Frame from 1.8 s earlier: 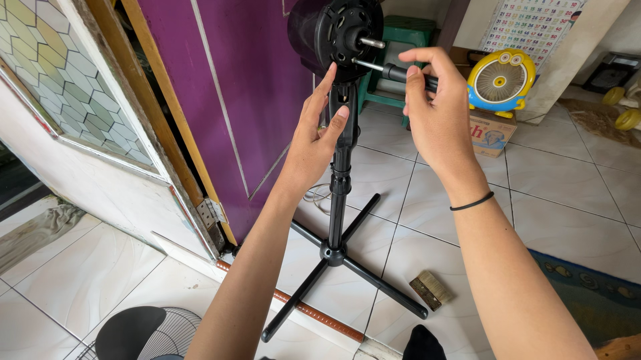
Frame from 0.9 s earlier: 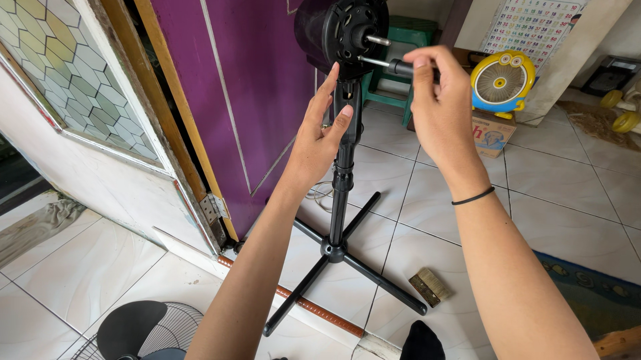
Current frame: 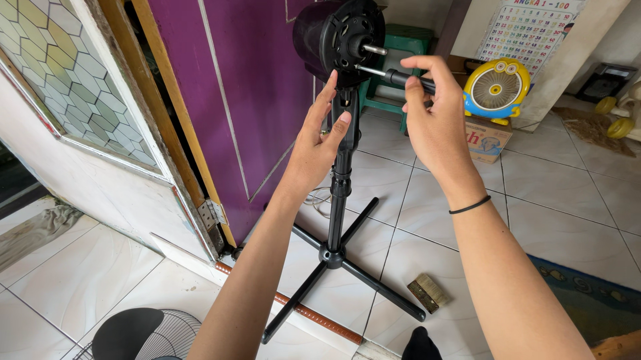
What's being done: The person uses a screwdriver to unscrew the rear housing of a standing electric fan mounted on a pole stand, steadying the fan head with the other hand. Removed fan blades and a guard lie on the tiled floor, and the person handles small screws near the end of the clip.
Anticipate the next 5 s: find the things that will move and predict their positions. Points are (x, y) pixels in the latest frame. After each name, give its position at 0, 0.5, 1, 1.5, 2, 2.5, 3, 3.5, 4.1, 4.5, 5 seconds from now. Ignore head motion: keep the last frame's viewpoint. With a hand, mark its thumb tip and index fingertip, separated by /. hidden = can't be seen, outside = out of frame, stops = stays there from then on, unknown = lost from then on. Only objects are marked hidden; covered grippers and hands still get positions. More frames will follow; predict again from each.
right hand: (406, 78)/(401, 68) (405, 79)/(396, 71) (403, 81)/(403, 68) (404, 75)/(394, 75) (405, 81)/(401, 67) (405, 78)/(393, 74) (406, 78)/(403, 68) (408, 80)/(398, 73) (411, 73)/(397, 76) (407, 82)/(402, 72) (411, 76)/(395, 79)

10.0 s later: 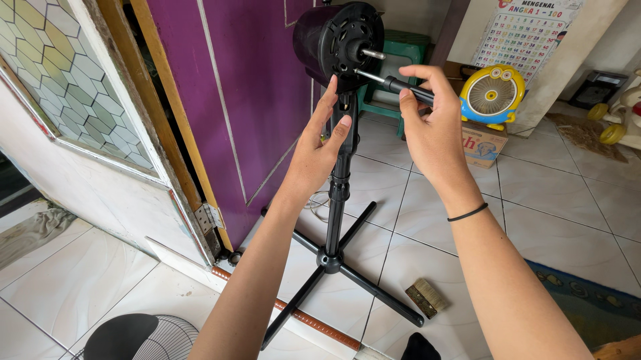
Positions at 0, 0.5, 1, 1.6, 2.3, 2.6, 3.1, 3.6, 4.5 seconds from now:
right hand: (401, 89)/(400, 75) (407, 82)/(392, 86) (403, 87)/(402, 77) (403, 89)/(401, 78) (405, 89)/(402, 74) (406, 93)/(405, 76) (404, 86)/(393, 85) stops

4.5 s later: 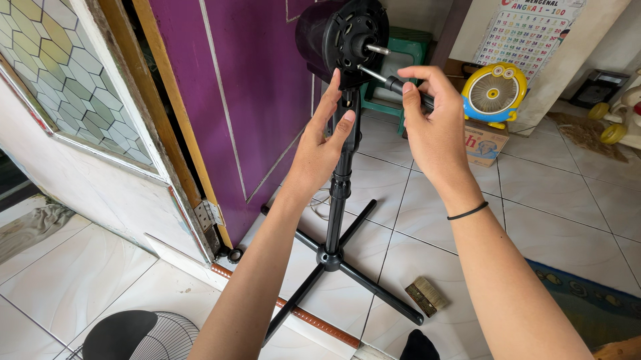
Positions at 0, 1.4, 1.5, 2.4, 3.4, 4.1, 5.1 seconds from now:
left hand: (353, 112)/(335, 75) (319, 92)/(338, 77) (318, 91)/(339, 77) (312, 91)/(343, 81) (324, 92)/(342, 83) (326, 93)/(344, 83) (331, 96)/(343, 81)

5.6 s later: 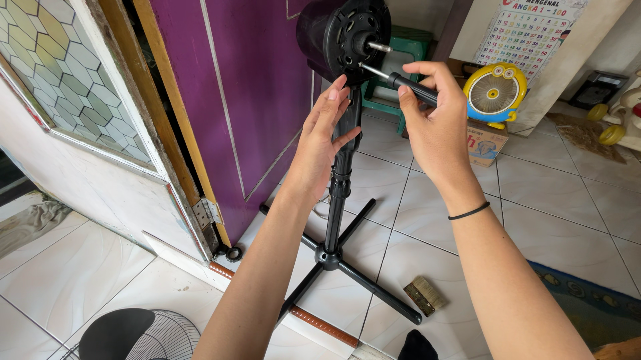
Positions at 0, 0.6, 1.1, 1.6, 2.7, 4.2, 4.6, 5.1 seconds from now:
left hand: (331, 93)/(344, 78) (332, 93)/(345, 80) (330, 94)/(349, 91) (328, 94)/(346, 96) (300, 93)/(340, 87) (342, 94)/(334, 67) (331, 91)/(329, 66) (330, 91)/(332, 68)
right hand: (400, 87)/(404, 75) (404, 85)/(406, 73) (402, 84)/(401, 79) (406, 81)/(404, 74) (410, 79)/(400, 80) (401, 86)/(399, 80) stops

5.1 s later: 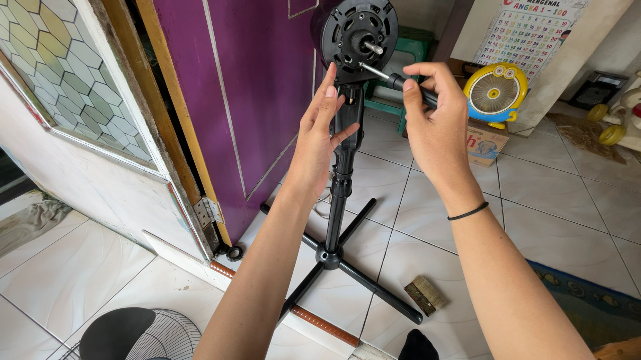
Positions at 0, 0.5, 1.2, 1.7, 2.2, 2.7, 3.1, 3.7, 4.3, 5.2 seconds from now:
left hand: (330, 89)/(333, 65) (334, 89)/(334, 65) (327, 90)/(337, 72) (333, 92)/(342, 73) (329, 89)/(341, 73) (324, 86)/(338, 71) (326, 86)/(338, 72) (327, 87)/(338, 72) (329, 85)/(336, 72) (331, 87)/(345, 73)

